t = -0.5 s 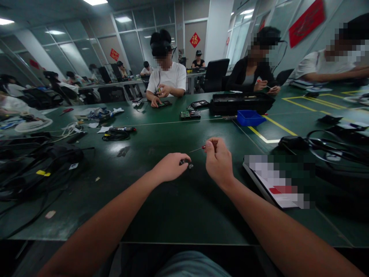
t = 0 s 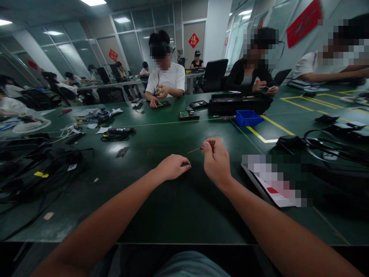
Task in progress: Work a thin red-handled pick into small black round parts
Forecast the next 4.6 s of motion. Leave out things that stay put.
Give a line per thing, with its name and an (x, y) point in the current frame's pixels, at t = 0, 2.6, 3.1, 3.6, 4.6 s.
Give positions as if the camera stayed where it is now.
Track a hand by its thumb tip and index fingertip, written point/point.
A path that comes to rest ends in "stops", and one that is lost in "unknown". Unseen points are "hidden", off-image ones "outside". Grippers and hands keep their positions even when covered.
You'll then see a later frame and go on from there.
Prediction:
small black cylindrical housing: (184, 164) hidden hidden hidden (172, 149)

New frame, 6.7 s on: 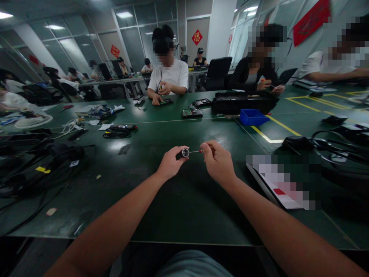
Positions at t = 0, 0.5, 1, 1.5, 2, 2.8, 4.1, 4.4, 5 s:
thin red-handled pick: (199, 152) (199, 148) (201, 149) (199, 150) (199, 149) (199, 148) (202, 151) (204, 144) (205, 142)
small black cylindrical housing: (182, 154) (182, 154) (182, 154) (182, 154) (182, 154) (181, 152) (181, 154) (173, 143) (195, 158)
small round silver-rimmed insert: (186, 153) (185, 152) (185, 154) (186, 154) (185, 153) (184, 151) (196, 160) (196, 160) hidden
left hand: (188, 158)/(189, 149) (186, 157)/(189, 148) (186, 158)/(189, 149) (186, 158)/(189, 149) (187, 159)/(189, 148) (185, 156)/(188, 146) (185, 159)/(187, 149) (179, 144)/(179, 139) (199, 162)/(197, 160)
right hand: (203, 145)/(200, 149) (207, 142)/(204, 144) (212, 140)/(208, 144) (207, 143)/(203, 145) (206, 142)/(204, 145) (208, 142)/(204, 144) (210, 141)/(207, 146) (213, 140)/(210, 141) (213, 141)/(211, 138)

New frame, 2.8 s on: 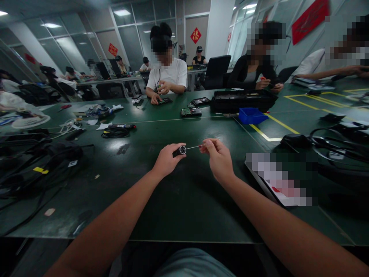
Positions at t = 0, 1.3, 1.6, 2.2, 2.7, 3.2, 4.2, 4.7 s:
thin red-handled pick: (198, 146) (201, 149) (203, 143) (204, 140) (203, 141) (201, 143) stops
small black cylindrical housing: (180, 151) (180, 153) (172, 142) (195, 157) (159, 149) (70, 163) (30, 183) (28, 185)
small round silver-rimmed insert: (183, 150) (195, 159) (195, 159) hidden hidden hidden hidden hidden
left hand: (184, 155)/(187, 145) (184, 158)/(186, 148) (178, 143)/(178, 138) (198, 161)/(196, 158) (164, 142)/(165, 146) (72, 159)/(75, 154) (31, 182)/(31, 175) (34, 183)/(30, 175)
right hand: (207, 140)/(203, 143) (209, 140)/(206, 144) (212, 139)/(209, 139) (212, 139)/(210, 137) (210, 140)/(208, 137) (207, 142)/(206, 139) (205, 143)/(203, 141) (204, 143)/(202, 141)

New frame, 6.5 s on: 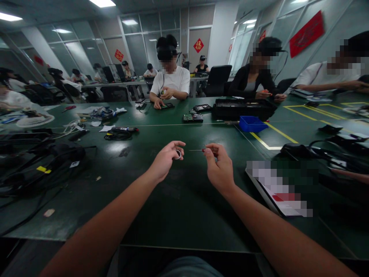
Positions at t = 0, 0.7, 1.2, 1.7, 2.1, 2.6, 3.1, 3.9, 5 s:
thin red-handled pick: (201, 150) (198, 155) (196, 156) (195, 158) (196, 159) (197, 156) (200, 157) (199, 157) (206, 149)
small black cylindrical housing: (177, 154) (179, 158) (179, 159) (180, 160) (181, 160) (180, 161) (181, 160) (183, 163) (191, 162)
small round silver-rimmed insert: (179, 154) (182, 158) (182, 158) (183, 159) (183, 160) (183, 160) (185, 160) (187, 163) hidden
left hand: (179, 157)/(184, 146) (183, 163)/(185, 154) (184, 163)/(186, 154) (185, 164)/(187, 155) (186, 165)/(188, 156) (186, 165)/(188, 155) (185, 164)/(188, 156) (186, 168)/(189, 159) (194, 165)/(195, 161)
right hand: (207, 149)/(205, 147) (205, 149)/(202, 150) (200, 151)/(201, 155) (198, 156)/(197, 156) (200, 153)/(196, 157) (203, 152)/(201, 152) (212, 147)/(208, 151) (204, 151)/(202, 153) (217, 148)/(214, 146)

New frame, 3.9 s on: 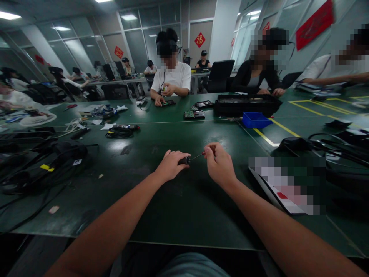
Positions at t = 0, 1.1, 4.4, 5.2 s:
thin red-handled pick: (201, 155) (209, 146) (202, 151) (205, 149)
small black cylindrical housing: (184, 160) (193, 159) hidden (177, 149)
small round silver-rimmed insert: (189, 160) hidden hidden (178, 149)
left hand: (188, 165)/(191, 156) (196, 162)/(197, 159) unknown
right hand: (206, 148)/(205, 150) (220, 144)/(217, 143) (210, 148)/(206, 148) (214, 144)/(210, 145)

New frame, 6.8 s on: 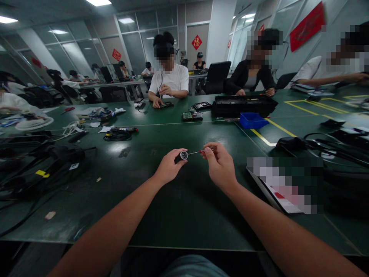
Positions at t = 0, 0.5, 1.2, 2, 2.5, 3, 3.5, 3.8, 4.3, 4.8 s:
small black cylindrical housing: (181, 156) (182, 156) (182, 158) (182, 158) (181, 157) (180, 158) (181, 159) (180, 159) (180, 157) (166, 145)
left hand: (185, 160)/(187, 151) (186, 161)/(188, 151) (186, 161)/(188, 151) (186, 162)/(188, 153) (185, 162)/(188, 152) (182, 161)/(186, 153) (185, 163)/(188, 153) (184, 164)/(187, 154) (185, 162)/(186, 153) (174, 142)/(173, 145)
right hand: (206, 148)/(203, 148) (208, 146)/(205, 147) (200, 149)/(207, 159) (201, 150)/(198, 154) (204, 148)/(201, 148) (212, 144)/(207, 149) (203, 148)/(200, 151) (209, 146)/(205, 149) stops

